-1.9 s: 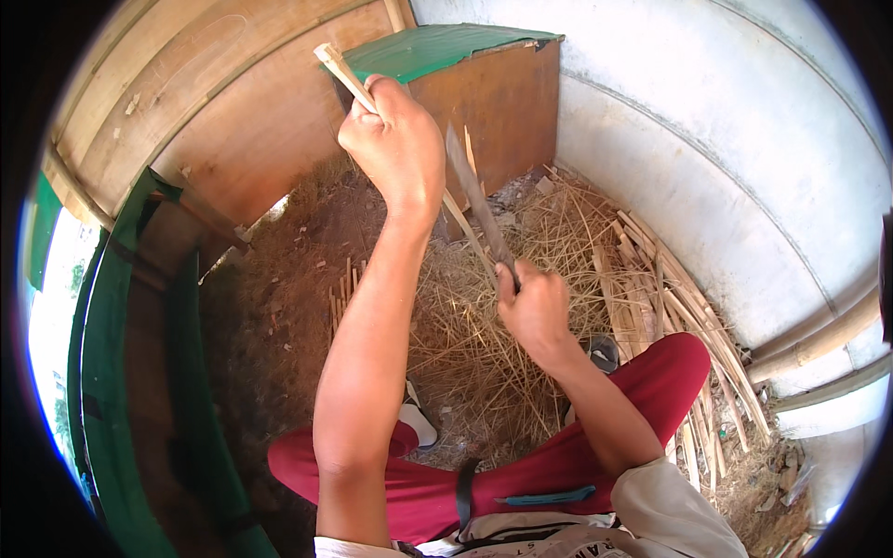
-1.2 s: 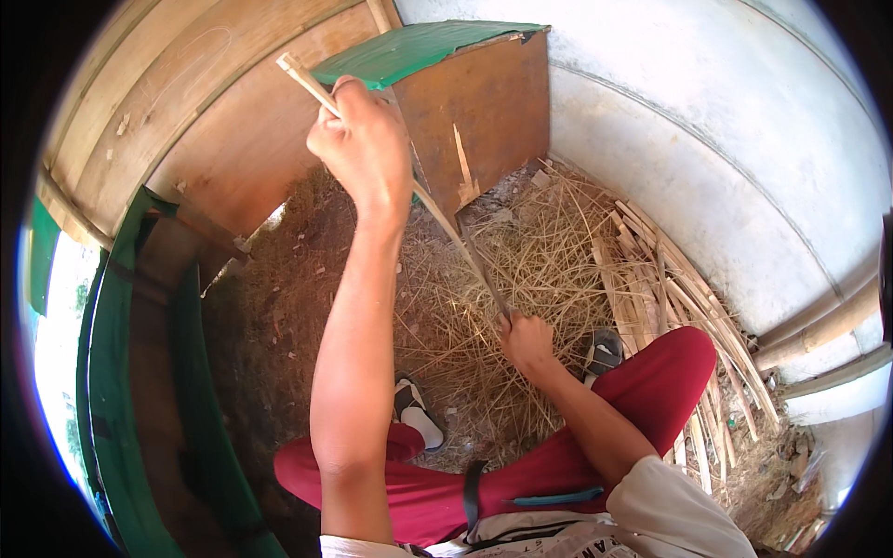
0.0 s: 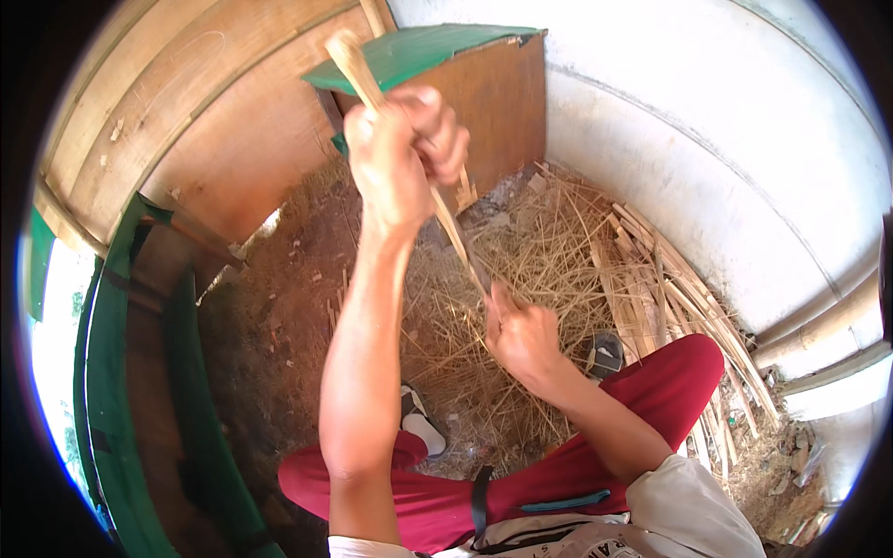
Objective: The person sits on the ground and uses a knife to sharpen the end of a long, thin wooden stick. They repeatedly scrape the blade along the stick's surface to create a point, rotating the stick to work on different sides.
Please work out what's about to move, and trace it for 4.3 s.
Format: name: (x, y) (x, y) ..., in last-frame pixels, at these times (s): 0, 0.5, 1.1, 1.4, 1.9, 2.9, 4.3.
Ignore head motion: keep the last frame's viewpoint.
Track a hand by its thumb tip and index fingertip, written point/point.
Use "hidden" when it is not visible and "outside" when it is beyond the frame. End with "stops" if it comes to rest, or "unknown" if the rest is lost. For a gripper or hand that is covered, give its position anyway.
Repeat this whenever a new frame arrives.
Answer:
long thin bamboo stick: (441, 209) (447, 221) (452, 211) (439, 220) (424, 221) (409, 201) (404, 194)
large steel knife with dark handle: (479, 269) (478, 240) (484, 259) (470, 248) (493, 311) (523, 335) (515, 324)
left hand: (416, 101)/(394, 154) (420, 95)/(397, 155) (410, 92)/(394, 149) (386, 96)/(379, 158) (355, 104)/(346, 158) (340, 78)/(346, 128) (326, 85)/(330, 127)
right hand: (488, 294)/(495, 290) (502, 286)/(502, 277) (504, 310)/(508, 300) (499, 309)/(503, 297) (505, 340)/(511, 331) (534, 361)/(543, 361) (525, 346)/(531, 353)

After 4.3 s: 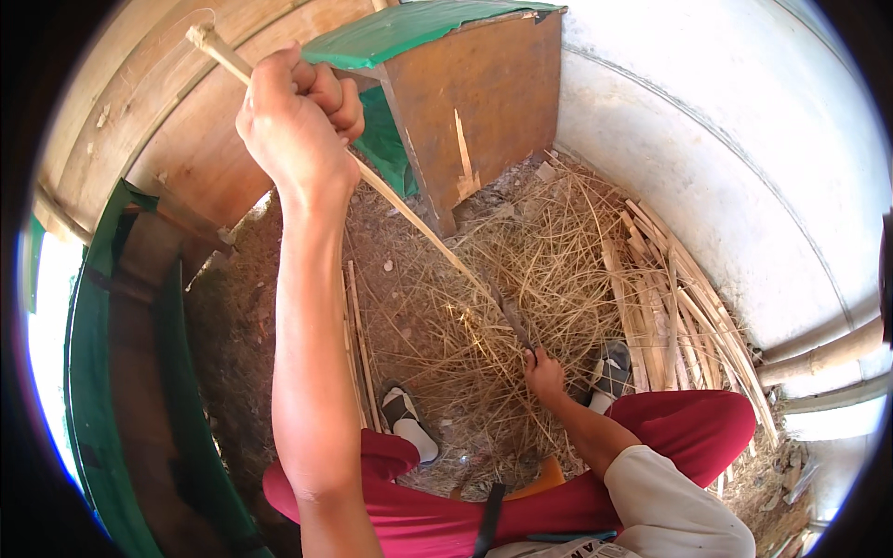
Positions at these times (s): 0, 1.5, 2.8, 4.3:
long thin bamboo stick: (391, 197) (366, 227) (365, 230) (383, 213)
large steel knife with dark handle: (518, 326) (538, 312) (520, 318) (516, 335)
left hand: (287, 50)/(290, 107) (243, 98)/(245, 155) (248, 95)/(250, 154) (293, 66)/(293, 121)
right hand: (528, 352)/(533, 358) (534, 356)/(530, 364) (525, 351)/(527, 356) (528, 365)/(525, 377)

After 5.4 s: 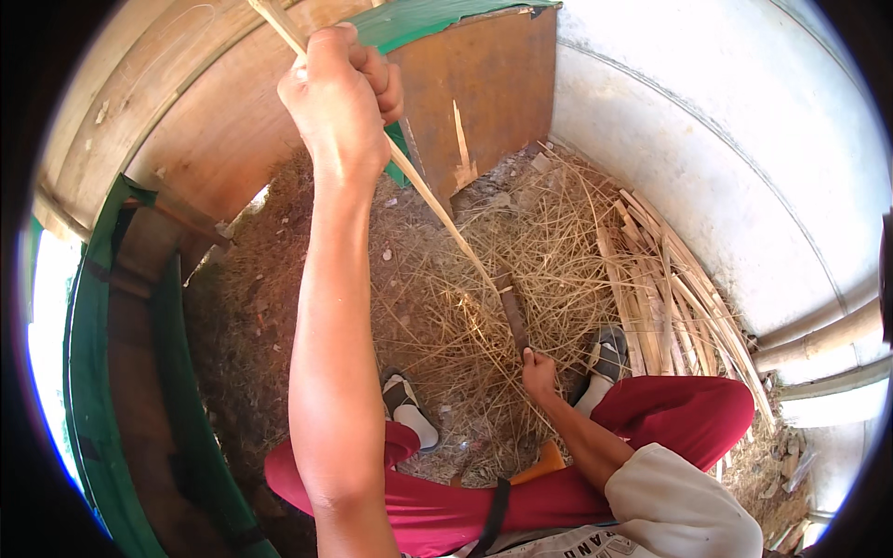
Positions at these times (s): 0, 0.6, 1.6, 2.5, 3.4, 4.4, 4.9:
long thin bamboo stick: (413, 177) (407, 181) (401, 196) (405, 193) (305, 202) (275, 297) (318, 325)
large steel knife with dark handle: (516, 319) (519, 322) (519, 338) (523, 336) (524, 326) (725, 328) hidden
left hand: (342, 28)/(336, 78) (328, 34)/(327, 79) (333, 34)/(328, 90) (329, 37)/(323, 90) unknown
right hand: (526, 350)/(523, 366) (534, 348)/(537, 355) (530, 362)/(535, 378) (533, 361)/(537, 379) (539, 361)/(545, 380) (737, 383)/(733, 404) (631, 479)/(630, 488)

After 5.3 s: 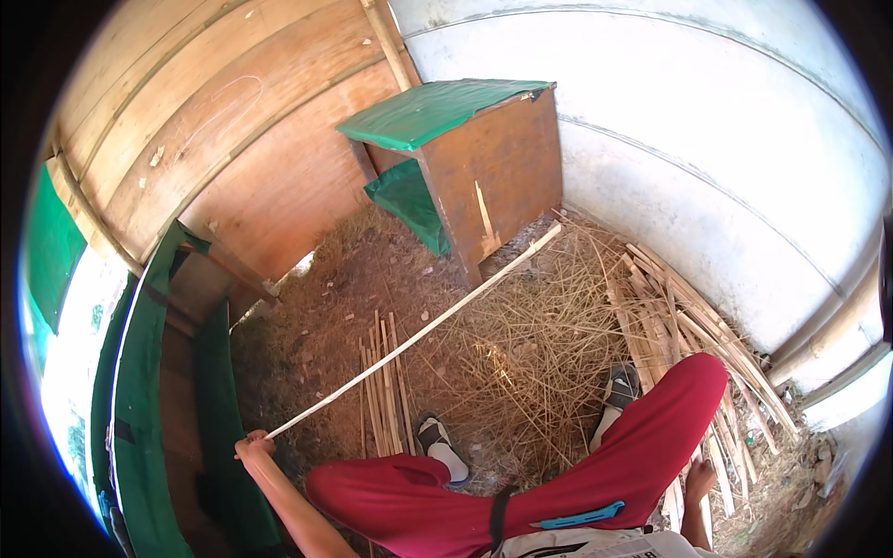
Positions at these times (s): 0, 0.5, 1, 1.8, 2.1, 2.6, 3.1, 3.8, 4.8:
long thin bamboo stick: (407, 345) (402, 293) (415, 329) (508, 319) (521, 310) (469, 293) (467, 388) (474, 416) (481, 451)
blue utility knife: (579, 518) (567, 519) (611, 464) (605, 290) (598, 289) (588, 269) (547, 295) (516, 361) (532, 341)
left hand: (245, 442)/(243, 443) (240, 433)/(245, 442) (261, 415)/(275, 419) (332, 375)/(338, 384) (446, 381)/(428, 347) (421, 347)/(425, 334) (441, 458)/(456, 464) (452, 468)/(465, 476) (455, 516)/(463, 514)
right hand: (699, 456)/(698, 468) (589, 529)/(585, 516) (628, 485)/(629, 473) (579, 287)/(581, 293) (568, 284)/(570, 288) (588, 254)/(566, 255) (545, 305)/(546, 298) (519, 367)/(526, 359) (529, 345)/(538, 340)

